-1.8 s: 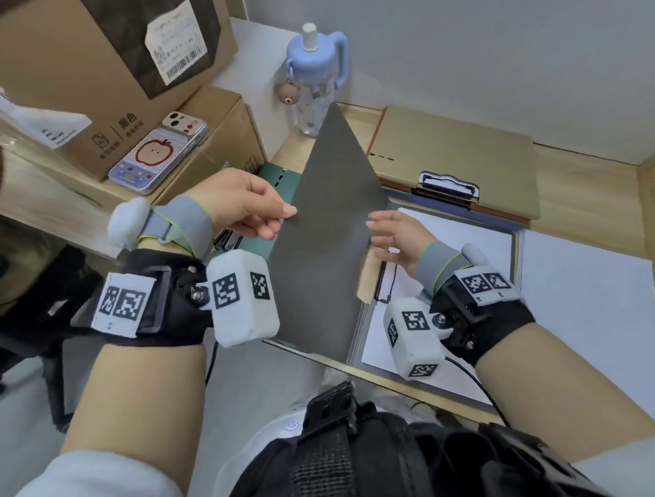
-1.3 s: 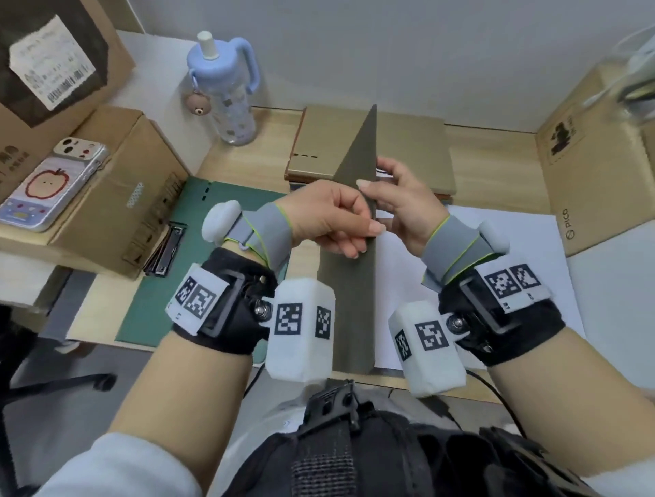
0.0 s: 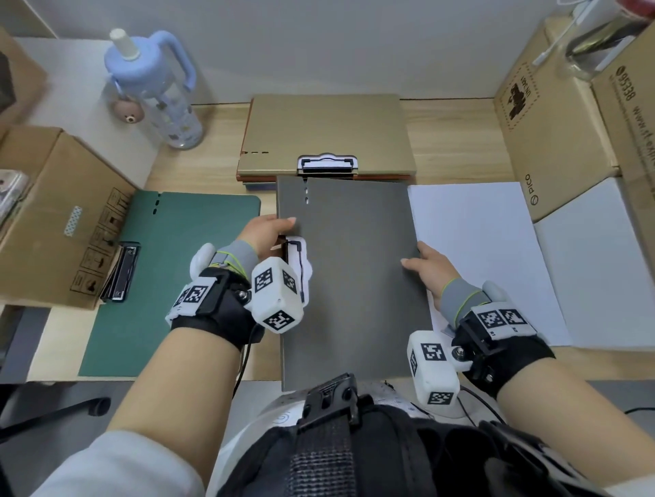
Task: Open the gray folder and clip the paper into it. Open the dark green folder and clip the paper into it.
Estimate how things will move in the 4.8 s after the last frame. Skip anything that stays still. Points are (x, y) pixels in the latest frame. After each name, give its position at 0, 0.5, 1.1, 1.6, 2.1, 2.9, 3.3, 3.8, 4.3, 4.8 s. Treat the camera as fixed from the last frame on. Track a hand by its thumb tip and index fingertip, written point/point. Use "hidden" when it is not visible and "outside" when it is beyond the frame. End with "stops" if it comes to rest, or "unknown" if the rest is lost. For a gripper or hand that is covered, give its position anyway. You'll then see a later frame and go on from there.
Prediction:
gray folder: (355, 279) (327, 221) (319, 163) (324, 136) stops
dark green folder: (169, 277) (169, 277) (169, 277) (169, 277) (169, 277) (169, 277) (169, 277) (163, 273) (233, 279) (331, 282)
left hand: (293, 226)/(295, 225) (242, 170)/(250, 167) (262, 182)/(265, 183) (265, 170)/(281, 177) (266, 159)/(280, 165) (158, 260)/(141, 248) (130, 282)/(115, 270) (123, 269)/(107, 266) (189, 266)/(184, 280) (277, 267)/(266, 272)
right hand: (401, 261)/(413, 242) (388, 223)/(416, 186) (397, 203)/(405, 198) (415, 164)/(404, 171) (416, 156)/(407, 172) (286, 240)/(285, 242) (250, 265)/(250, 269) (250, 268)/(252, 269) (283, 268)/(288, 265) (377, 266)/(374, 270)

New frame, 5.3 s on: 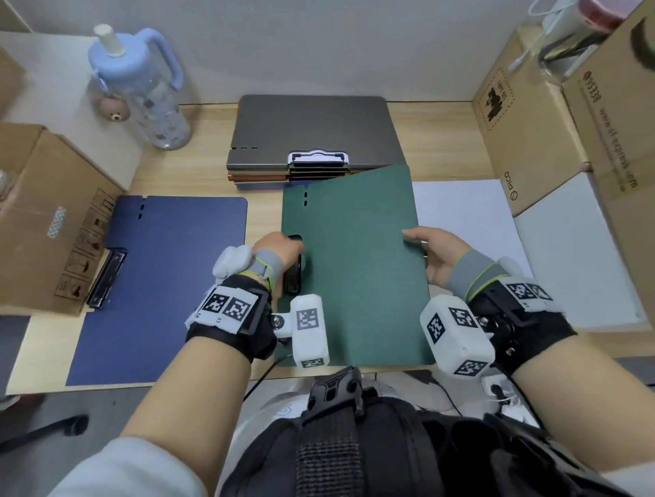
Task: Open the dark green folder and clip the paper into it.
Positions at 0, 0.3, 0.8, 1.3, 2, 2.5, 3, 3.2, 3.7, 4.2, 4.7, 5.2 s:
dark green folder: (355, 268) (352, 255) (327, 262) (268, 267) (273, 272) (275, 273) (283, 277) stops
stack of white paper: (473, 236) (473, 236) (473, 236) (473, 236) (473, 236) (473, 236) (473, 236) (473, 236) (473, 236) (475, 250) (475, 249) (469, 234)
left hand: (302, 250)/(299, 253) (344, 182)/(331, 173) (312, 171)/(294, 144) (165, 192)/(191, 163) (136, 247)/(141, 229) (160, 248)/(145, 252) (247, 193)/(257, 185) (325, 190)/(334, 188) (423, 228)/(423, 238) (424, 233)/(423, 232) (429, 246)/(435, 244) (412, 244)/(424, 232)
right hand: (402, 235)/(399, 237) (399, 159)/(371, 190) (323, 148)/(302, 152) (312, 240)/(308, 227) (318, 278)/(318, 228) (316, 277)/(317, 227) (335, 243)/(341, 213) (372, 229)/(381, 209) (489, 250)/(512, 238) (487, 259)/(509, 242) (483, 261)/(506, 242) (486, 243)/(516, 224)

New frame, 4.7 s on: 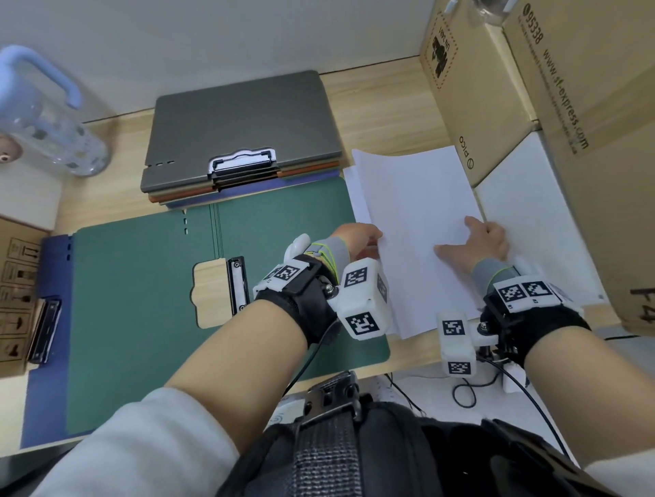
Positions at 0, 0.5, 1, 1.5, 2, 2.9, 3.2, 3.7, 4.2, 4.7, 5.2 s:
stack of white paper: (420, 241) (410, 226) (289, 158) (255, 171) (264, 166) (289, 266) (293, 273) (291, 276) (288, 277) (291, 277) (285, 280)
left hand: (376, 240)/(379, 239) (355, 242)/(370, 224) (229, 205)/(235, 176) (217, 219)/(220, 189) (231, 224)/(233, 195) (225, 270)/(226, 275) (228, 277)/(224, 283) (233, 274)/(218, 283) (231, 278)/(221, 285) (230, 275)/(219, 288) (233, 278)/(217, 289)
right hand: (441, 245)/(466, 218) (440, 225)/(473, 197) (360, 155)/(360, 140) (317, 181)/(325, 160) (323, 187)/(332, 164) (346, 248)/(347, 240) (345, 258)/(351, 252) (343, 259)/(349, 252) (345, 260)/(348, 255) (346, 261)/(351, 254) (341, 265)/(346, 258)

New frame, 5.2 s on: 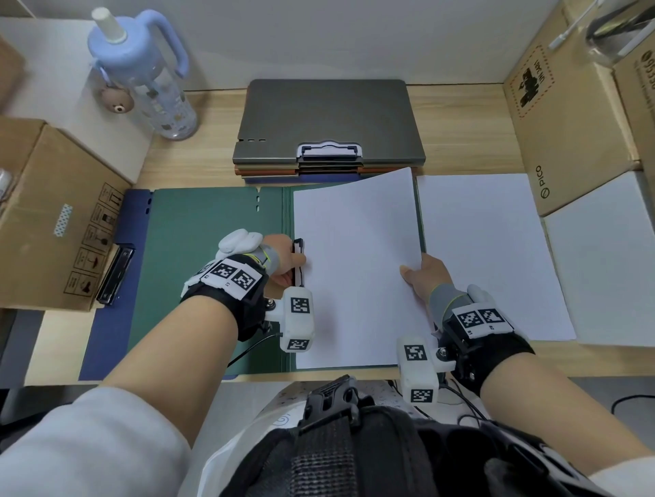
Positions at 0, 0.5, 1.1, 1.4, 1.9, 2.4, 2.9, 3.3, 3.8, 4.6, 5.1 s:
dark green folder: (200, 251) (200, 251) (200, 251) (200, 251) (200, 251) (200, 251) (209, 284) (198, 294) (209, 284) (371, 271) (369, 279)
stack of white paper: (358, 268) (359, 269) (360, 267) (359, 269) (342, 272) (342, 272) (342, 272) (342, 272) (342, 272) hidden hidden
left hand: (299, 259)/(287, 266) (306, 255)/(292, 265) (302, 256)/(289, 263) (306, 256)/(292, 262) (270, 246)/(268, 253) (146, 272)/(131, 274) (137, 284)/(140, 289) (123, 280)/(119, 285) (186, 219)/(147, 234) (326, 231)/(295, 218) (327, 235)/(297, 227)
right hand: (405, 266)/(407, 261) (404, 265)/(410, 261) (406, 264)/(410, 262) (404, 264)/(410, 260) (373, 230)/(400, 201) (254, 253)/(264, 238) (243, 265)/(247, 260) (246, 266)/(253, 256) (194, 194)/(212, 174) (413, 223)/(401, 199) (415, 259)/(408, 240)

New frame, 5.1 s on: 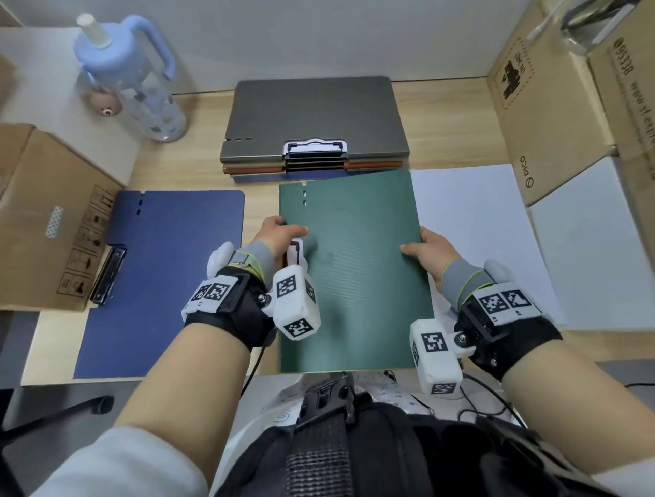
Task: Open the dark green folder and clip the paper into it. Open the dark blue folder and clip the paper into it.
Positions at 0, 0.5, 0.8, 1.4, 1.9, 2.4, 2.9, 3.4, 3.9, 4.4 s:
dark green folder: (356, 272) (340, 275) (327, 210) (305, 144) (308, 122) (315, 115) stops
dark blue folder: (164, 279) (164, 279) (164, 279) (164, 279) (164, 279) (164, 279) (164, 279) (181, 272) (194, 280) (251, 282)
left hand: (313, 230)/(285, 224) (270, 187)/(279, 205) (237, 144)/(258, 156) (240, 169)/(254, 170) (246, 155)/(263, 154) (253, 151)/(268, 161) (254, 174)/(257, 176) (133, 273)/(107, 271) (128, 294)/(124, 287) (200, 280)/(188, 280)
right hand: (401, 251)/(394, 232) (386, 241)/(386, 229) (379, 211)/(413, 181) (396, 193)/(401, 184) (382, 158)/(385, 153) (381, 150)/(405, 139) (341, 180)/(342, 179) (273, 242)/(269, 241) (256, 258)/(255, 259) (318, 266)/(321, 264)

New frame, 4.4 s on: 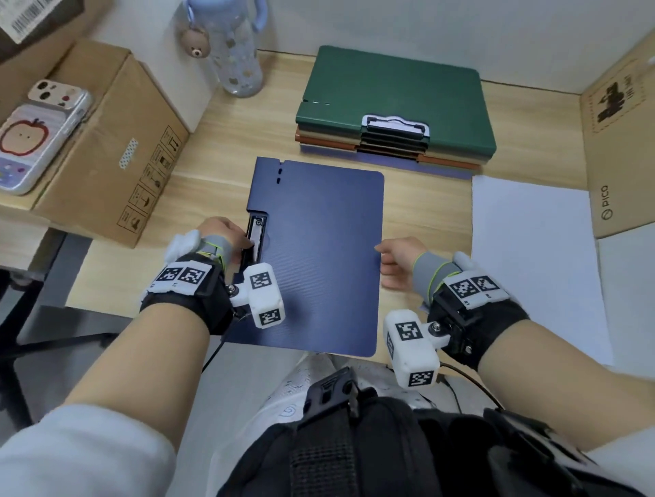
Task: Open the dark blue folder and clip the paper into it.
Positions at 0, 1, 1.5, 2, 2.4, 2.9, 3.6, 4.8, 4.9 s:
dark blue folder: (312, 254) (390, 245) (355, 263) (298, 248) (310, 249) (318, 247) (324, 254) stops
stack of white paper: (537, 261) (537, 261) (537, 261) (537, 261) (537, 261) (537, 261) (537, 261) (535, 256) (529, 243)
left hand: (252, 241)/(243, 239) (381, 158)/(378, 165) (362, 148)/(349, 117) (207, 150)/(227, 123) (175, 184)/(184, 181) (192, 203)/(183, 201) (376, 185)/(382, 183) (493, 248)/(493, 241) (481, 233)/(483, 226)
right hand: (377, 253)/(384, 252) (432, 168)/(426, 183) (347, 134)/(345, 147) (332, 196)/(332, 191) (360, 229)/(370, 208) (371, 229)/(377, 210) (424, 213)/(432, 195) (561, 266)/(596, 256) (550, 249)/(580, 247)

